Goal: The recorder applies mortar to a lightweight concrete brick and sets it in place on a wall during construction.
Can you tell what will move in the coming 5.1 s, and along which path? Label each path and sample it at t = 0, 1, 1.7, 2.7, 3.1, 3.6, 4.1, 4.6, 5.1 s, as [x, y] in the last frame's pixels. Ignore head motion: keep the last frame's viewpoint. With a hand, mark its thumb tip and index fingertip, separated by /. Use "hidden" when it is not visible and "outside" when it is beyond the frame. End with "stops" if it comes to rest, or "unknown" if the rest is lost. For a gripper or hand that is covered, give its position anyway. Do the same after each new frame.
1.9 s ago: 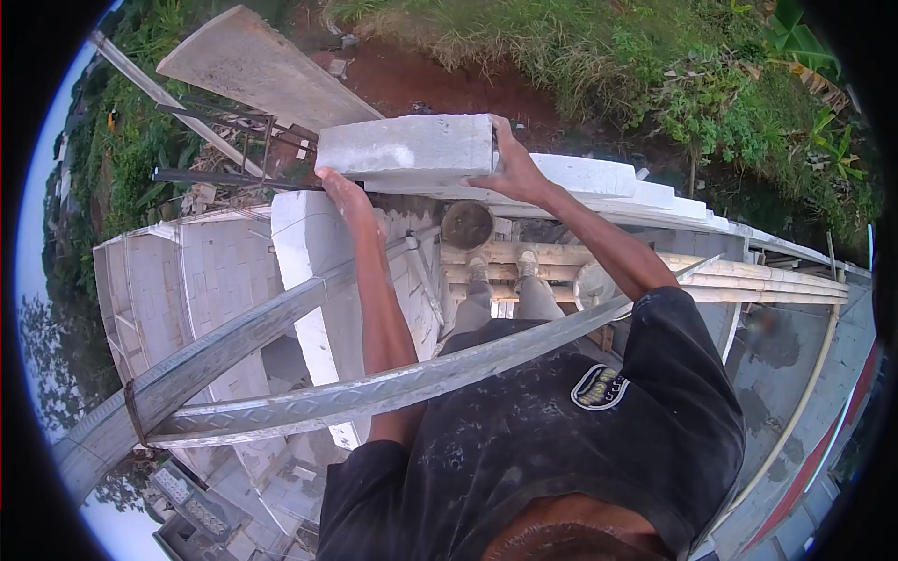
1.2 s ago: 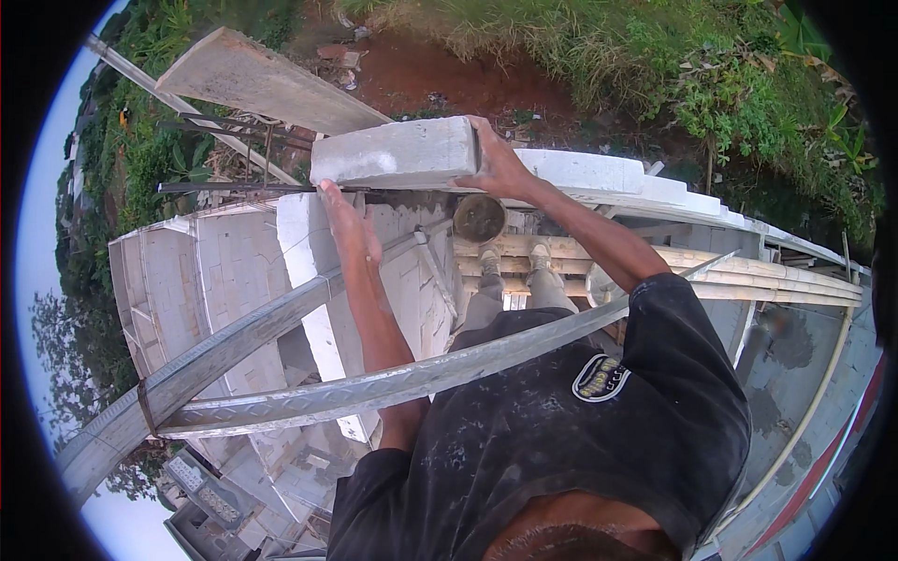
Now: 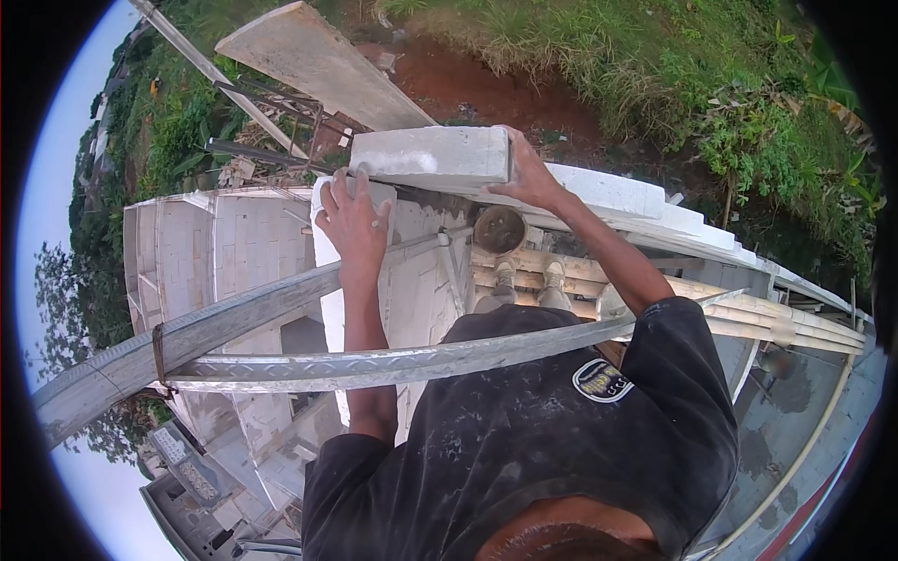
left hand: [380, 203]/[358, 173] [379, 207]/[356, 177] [378, 215]/[362, 183] [383, 217]/[366, 181] [383, 216]/[365, 179] [391, 218]/[370, 182] [390, 330]/[383, 318] [287, 331]/[288, 318] [287, 335]/[280, 326]
right hand: [489, 187]/[500, 124] [503, 194]/[510, 133] [499, 193]/[510, 139] [507, 192]/[515, 139] [506, 191]/[515, 137] [511, 193]/[522, 133] [517, 192]/[522, 138] [526, 192]/[532, 141] [568, 201]/[568, 159]

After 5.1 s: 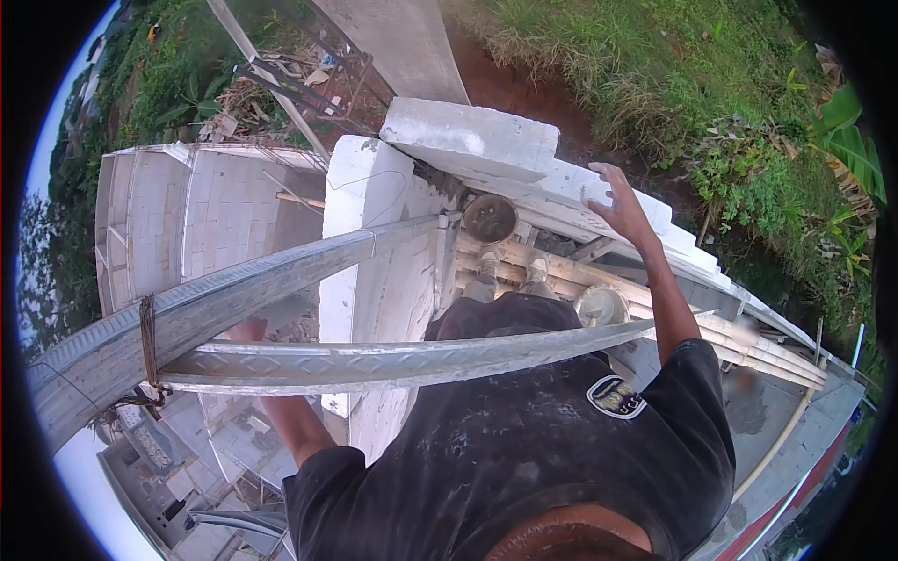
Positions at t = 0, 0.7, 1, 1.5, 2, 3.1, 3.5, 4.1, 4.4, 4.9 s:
left hand: [273, 311]/[263, 299] [283, 330]/[281, 324] [325, 340]/[311, 339] [336, 344]/[318, 335] [331, 335]/[308, 328] [357, 343]/[334, 318] [360, 341]/[336, 318] [354, 345]/[332, 326] [397, 367]/[371, 350] [428, 246]/[389, 233]
right hand: [586, 206]/[593, 166] [622, 219]/[636, 186] [602, 307]/[590, 262] [604, 346]/[584, 332] [592, 358]/[583, 338] [481, 188]/[498, 153] [521, 282]/[537, 259] [507, 374]/[516, 374] [542, 359]/[555, 347] [583, 345]/[591, 341]

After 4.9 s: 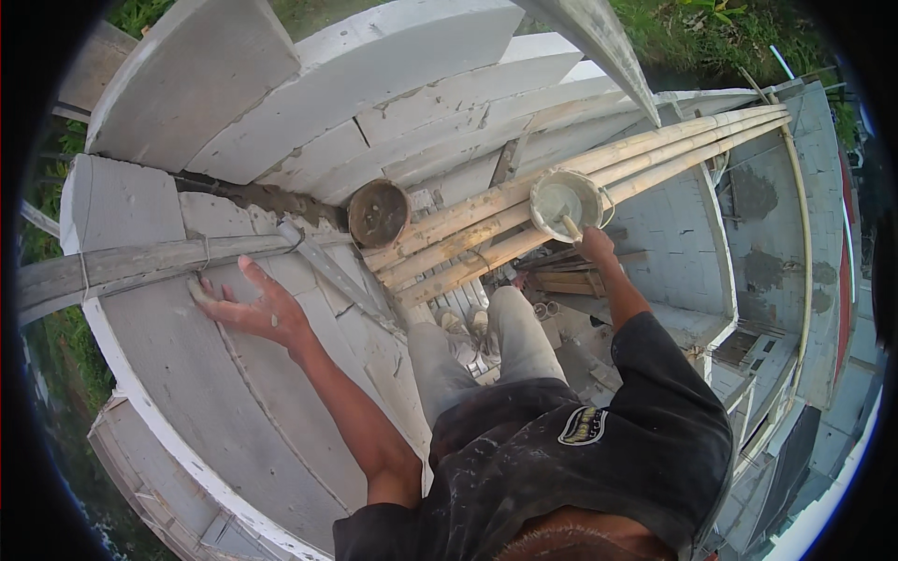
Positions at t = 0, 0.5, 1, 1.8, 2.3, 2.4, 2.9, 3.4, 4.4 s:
wooden-handled trowel: [567, 222] [566, 220] [574, 204] [562, 227] [568, 234] [567, 221] [564, 215] [355, 153] [415, 149]
left hand: [245, 257]/[197, 282] [238, 218]/[208, 222] [220, 209]/[201, 205] [395, 274]/[375, 262] [403, 285]/[382, 272] [401, 285]/[380, 272] [350, 286]/[329, 289] [337, 254]/[327, 250] [339, 261]/[327, 261]
right hand: [578, 244]/[582, 232] [573, 219]/[585, 218] [589, 206]/[593, 198] [578, 240]/[574, 229] [585, 243]/[582, 237] [578, 242]/[574, 236] [581, 239]/[582, 226] [383, 182]/[388, 164] [445, 172]/[446, 165]

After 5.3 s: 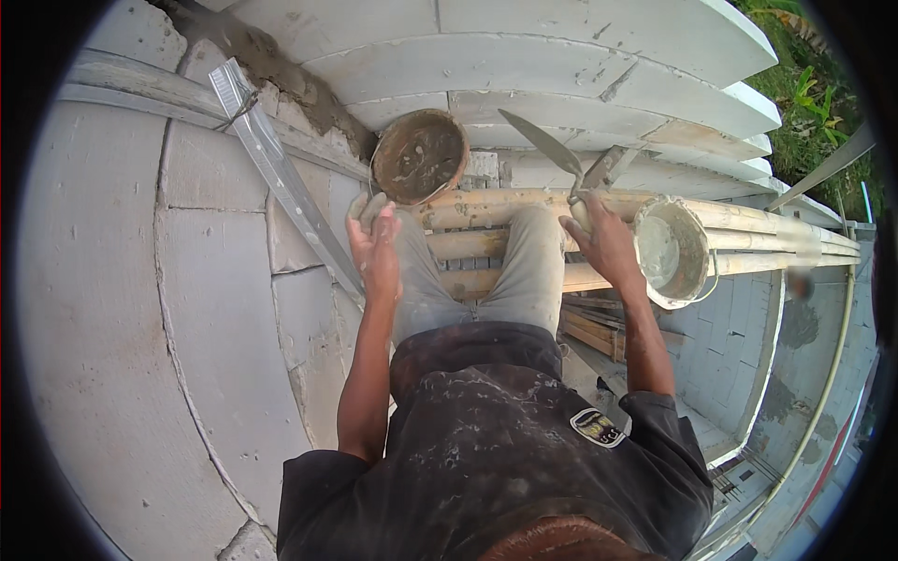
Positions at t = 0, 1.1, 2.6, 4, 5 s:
wooden-handled trowel: [558, 157] [633, 232] [512, 239] [513, 243] [530, 221]
brown mortar bucket: [420, 157] [475, 148] [502, 212] stops
left hand: [382, 214]/[364, 200] [444, 94]/[450, 104] [442, 159]/[456, 178] [438, 173]/[443, 183] [438, 173]/[444, 183]
right hand: [572, 222]/[589, 203] [603, 284]/[608, 270] [528, 261]/[533, 253] [520, 262]/[523, 251] [551, 240]/[553, 234]

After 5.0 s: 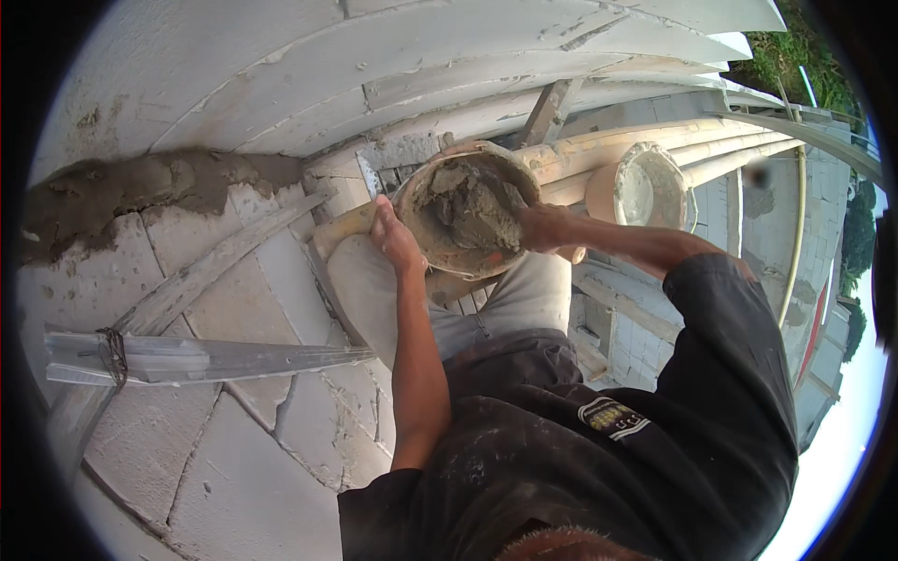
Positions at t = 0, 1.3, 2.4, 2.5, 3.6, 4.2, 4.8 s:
wooden-handled trowel: [500, 213] [481, 212] [502, 185] [474, 187] [484, 272] [510, 209] [482, 176]
brown mortar bucket: [467, 209] [467, 204] [466, 216] [467, 212] [469, 224] [458, 187] [457, 191]
left hand: [379, 194]/[385, 195] [374, 185]/[390, 184] [380, 201]/[401, 215] [378, 190]/[401, 202] [382, 204]/[400, 209] [365, 207]/[372, 199] [368, 211]/[378, 202]
right hand: [531, 232]/[528, 221] [520, 244]/[515, 226] [533, 226]/[532, 207] [507, 230]/[509, 212] [481, 292]/[483, 292] [547, 244]/[550, 238] [555, 209]/[543, 193]

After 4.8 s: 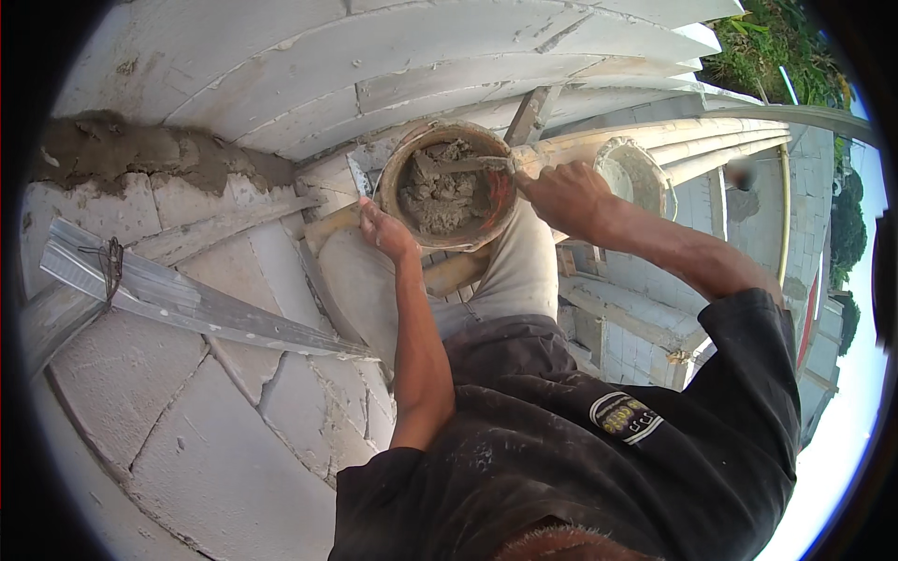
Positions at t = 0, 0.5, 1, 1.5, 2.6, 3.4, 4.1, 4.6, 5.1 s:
wooden-handled trowel: [470, 165] [515, 186] [647, 192] [618, 200] [652, 191] [465, 161] [443, 253] [473, 194] [448, 246]
brown mortar bucket: [448, 185] [453, 199] [441, 193] [430, 199] [432, 195] [455, 191] [428, 209] [441, 195] [434, 200]
left hand: [362, 202]/[372, 196] [368, 200]/[369, 196] [357, 189]/[355, 192] [353, 194]/[348, 199] [349, 194]/[349, 196] [374, 175]/[390, 183] [338, 220]/[361, 224] [359, 182]/[376, 206] [347, 207]/[370, 220]
right hand: [539, 194]/[528, 180] [543, 219]/[548, 193] [654, 213]/[664, 204] [623, 212]/[629, 209] [667, 228]/[665, 229] [522, 185]/[511, 163] [441, 252]/[436, 261] [519, 233]/[522, 216] [460, 269]/[463, 259]

